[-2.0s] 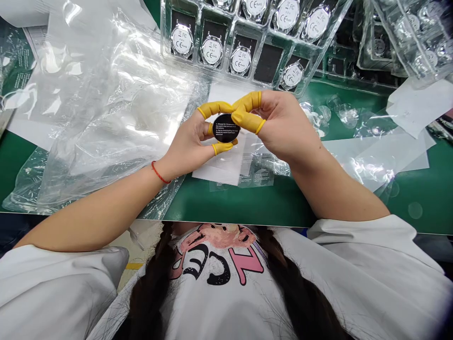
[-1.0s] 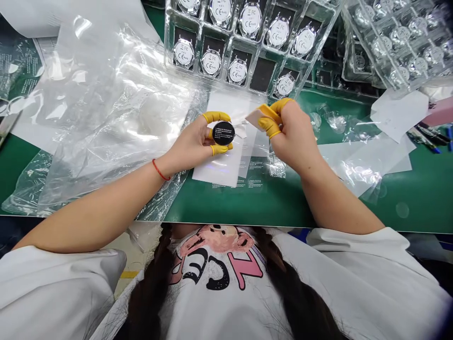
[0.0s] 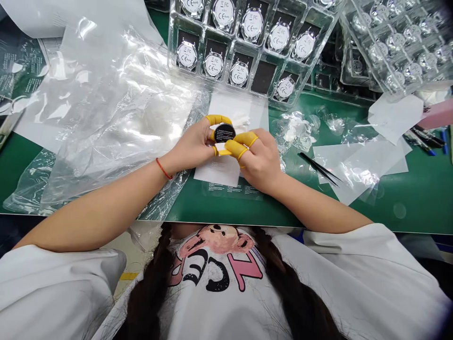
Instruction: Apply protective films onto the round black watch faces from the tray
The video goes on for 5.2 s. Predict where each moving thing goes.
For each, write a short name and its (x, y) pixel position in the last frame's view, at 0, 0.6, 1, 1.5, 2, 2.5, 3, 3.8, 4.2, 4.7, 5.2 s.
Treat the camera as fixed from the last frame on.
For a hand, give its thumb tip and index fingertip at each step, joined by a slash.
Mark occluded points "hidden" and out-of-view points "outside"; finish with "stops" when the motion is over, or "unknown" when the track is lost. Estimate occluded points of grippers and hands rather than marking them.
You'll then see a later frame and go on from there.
round black-faced watch: (224, 134) (227, 134) (263, 78) stops
round black-faced watch: (239, 74) (239, 74) (239, 74) (238, 75) (231, 140) (227, 141) (230, 138) (225, 133) (222, 131) (225, 139) (225, 139)
small yellow and white squeegee: (223, 148) (252, 134) (271, 125) (271, 125) (271, 125) (271, 125) (271, 125) (271, 125) hidden hidden hidden
small white wiping cloth: (241, 123) (241, 123) (241, 123) (241, 123) (241, 123) (241, 123) (242, 113) (220, 147) (237, 129) (226, 148) (226, 148)
left hand: (230, 154)/(230, 125) (231, 153)/(231, 122) (227, 142)/(224, 110) (225, 129)/(222, 111) (239, 162)/(236, 121) (234, 161)/(232, 127) (240, 158)/(232, 128) (239, 154)/(232, 127) (239, 151)/(230, 121) (237, 159)/(233, 129) (237, 160)/(233, 130)
right hand: (232, 148)/(220, 148) (245, 121)/(242, 109) (270, 68)/(268, 63) (245, 69)/(237, 73) (236, 139)/(236, 132) (297, 123)/(305, 116) (237, 118)/(227, 117) (222, 146)/(217, 152) (236, 138)/(231, 139) (223, 154)/(223, 156) (224, 154)/(222, 152)

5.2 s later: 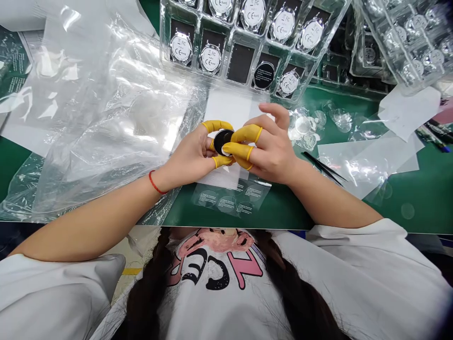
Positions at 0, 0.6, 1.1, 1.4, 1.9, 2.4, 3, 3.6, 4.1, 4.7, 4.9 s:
round black-faced watch: (224, 141) (225, 139) (217, 129) (213, 125) (206, 117) (222, 130) (225, 135) stops
small white wiping cloth: (224, 151) (234, 130) (227, 145) (249, 126) stops
left hand: (237, 163)/(232, 130) (237, 160)/(230, 126) (233, 149)/(221, 116) (229, 147)/(215, 106) (226, 142)/(206, 99) (236, 154)/(226, 112) (238, 161)/(229, 118) (238, 159)/(229, 118) (237, 159)/(228, 119) (233, 155)/(228, 121) (231, 154)/(229, 123)
right hand: (223, 157)/(221, 154) (240, 126)/(230, 124) (231, 146)/(227, 146) (259, 115)/(252, 107) (247, 134)/(248, 133) (252, 110)/(261, 122) (227, 120)/(235, 129) (227, 120)/(235, 127) (226, 119)/(236, 128) (267, 133)/(274, 117) (273, 126)/(280, 121)

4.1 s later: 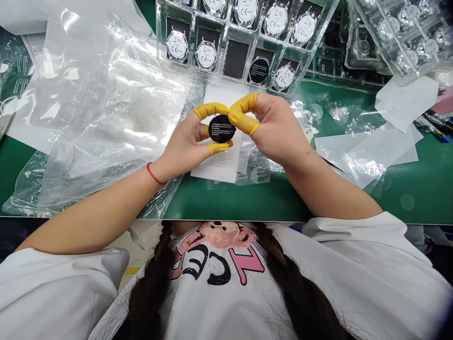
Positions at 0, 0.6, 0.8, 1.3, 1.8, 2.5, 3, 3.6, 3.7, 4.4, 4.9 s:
round black-faced watch: (222, 128) (220, 129) (220, 129) (221, 130) (221, 131) (226, 130) (229, 66) (233, 63) stops
round black-faced watch: (206, 55) (206, 55) (206, 55) (206, 55) (206, 55) (206, 55) (206, 55) (212, 62) (216, 105) (226, 137) (222, 137)
small yellow and white squeegee: hidden (268, 118) (273, 117) (230, 107) (222, 146) (281, 118) hidden hidden hidden (283, 111) (283, 111)
left hand: (234, 152)/(224, 113) (230, 149)/(225, 116) (228, 148)/(225, 117) (230, 149)/(226, 118) (230, 152)/(227, 121) (231, 152)/(230, 117) (226, 144)/(226, 116) (220, 118)/(219, 103) (225, 120)/(221, 103) (235, 158)/(236, 121) (231, 154)/(232, 124)
right hand: (220, 110)/(231, 121) (263, 128)/(270, 112) (270, 121)/(276, 116) (227, 111)/(228, 113) (229, 142)/(220, 138) (260, 114)/(260, 104) (236, 48)/(233, 48) (213, 74)/(209, 74) (221, 100)/(218, 102) (225, 136)/(223, 132) (217, 139)/(221, 138)

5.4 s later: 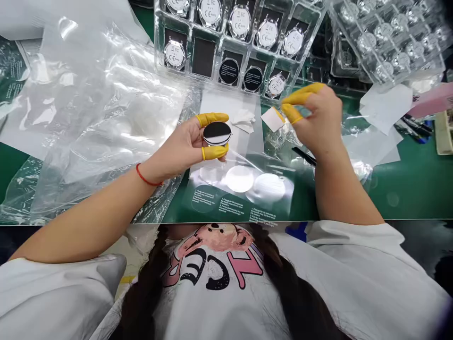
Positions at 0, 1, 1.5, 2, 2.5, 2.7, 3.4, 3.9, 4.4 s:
round black-faced watch: (217, 134) (221, 142) (218, 141) (217, 136) (213, 133) (211, 129) (211, 129) (212, 130) (223, 141)
small white wiping cloth: (244, 121) (222, 131) (213, 152) (240, 123) (222, 140) (221, 144) (233, 133) (242, 124) (242, 124)
clear sheet of printed protective films: (241, 192) (247, 170) stops
left hand: (227, 153)/(228, 123) (230, 160)/(224, 131) (231, 161)/(224, 131) (229, 154)/(222, 124) (229, 151)/(218, 120) (226, 148)/(214, 113) (224, 153)/(212, 112) (226, 156)/(214, 113) (231, 160)/(227, 127)
right hand: (274, 115)/(270, 112) (226, 138)/(213, 134) (216, 154)/(212, 154) (240, 124)/(228, 123) (225, 147)/(219, 143) (231, 142)/(220, 141) (229, 141)/(226, 139) (245, 111)/(249, 115) (225, 129)/(230, 134)

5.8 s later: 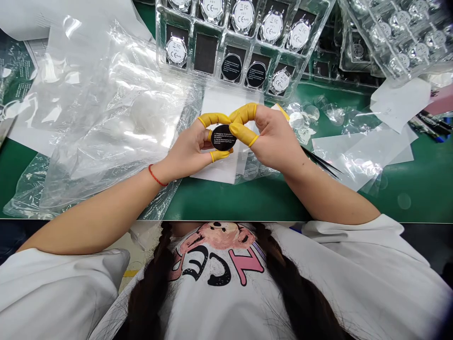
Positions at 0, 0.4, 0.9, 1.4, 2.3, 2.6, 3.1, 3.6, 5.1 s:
small yellow and white squeegee: (282, 112) (282, 112) (282, 112) (277, 115) (229, 117) (230, 125) (224, 153) (230, 143) (276, 124)
left hand: (233, 156)/(227, 123) (232, 156)/(228, 124) (233, 156)/(228, 123) (225, 152)/(224, 121) (227, 155)/(228, 126) (226, 155)/(227, 126) (219, 157)/(227, 129) (227, 158)/(227, 130) (225, 156)/(224, 126)
right hand: (225, 125)/(232, 130) (225, 124)/(231, 130) (226, 124)/(231, 130) (266, 121)/(275, 109) (232, 124)/(230, 122) (235, 130)/(228, 125) (235, 153)/(223, 153) (234, 147)/(231, 141) (277, 107)/(278, 107)

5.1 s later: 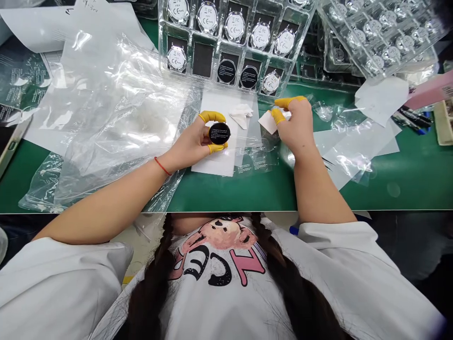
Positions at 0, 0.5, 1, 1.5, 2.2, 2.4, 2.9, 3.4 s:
round black-faced watch: (219, 133) (215, 53) (208, 60) (202, 65) stops
round black-faced watch: (177, 58) (177, 58) (170, 57) (207, 112) (219, 134) (220, 132) (214, 129) (214, 131)
small white wiping cloth: (241, 117) (241, 117) (241, 117) (241, 117) (241, 117) (241, 117) (208, 138) (211, 142)
left hand: (224, 151)/(222, 123) (219, 141)/(217, 112) (215, 136)/(217, 118) (223, 121)/(216, 103) (231, 152)/(224, 120) (230, 151)/(221, 121) (225, 152)/(220, 123) (230, 152)/(221, 124)
right hand: (270, 106)/(271, 106) (218, 59)/(219, 47) (166, 73)/(165, 69) (215, 110)/(213, 111) (287, 110)/(292, 105) (249, 109)/(249, 102) (216, 142)/(206, 142) (217, 144)/(208, 145)

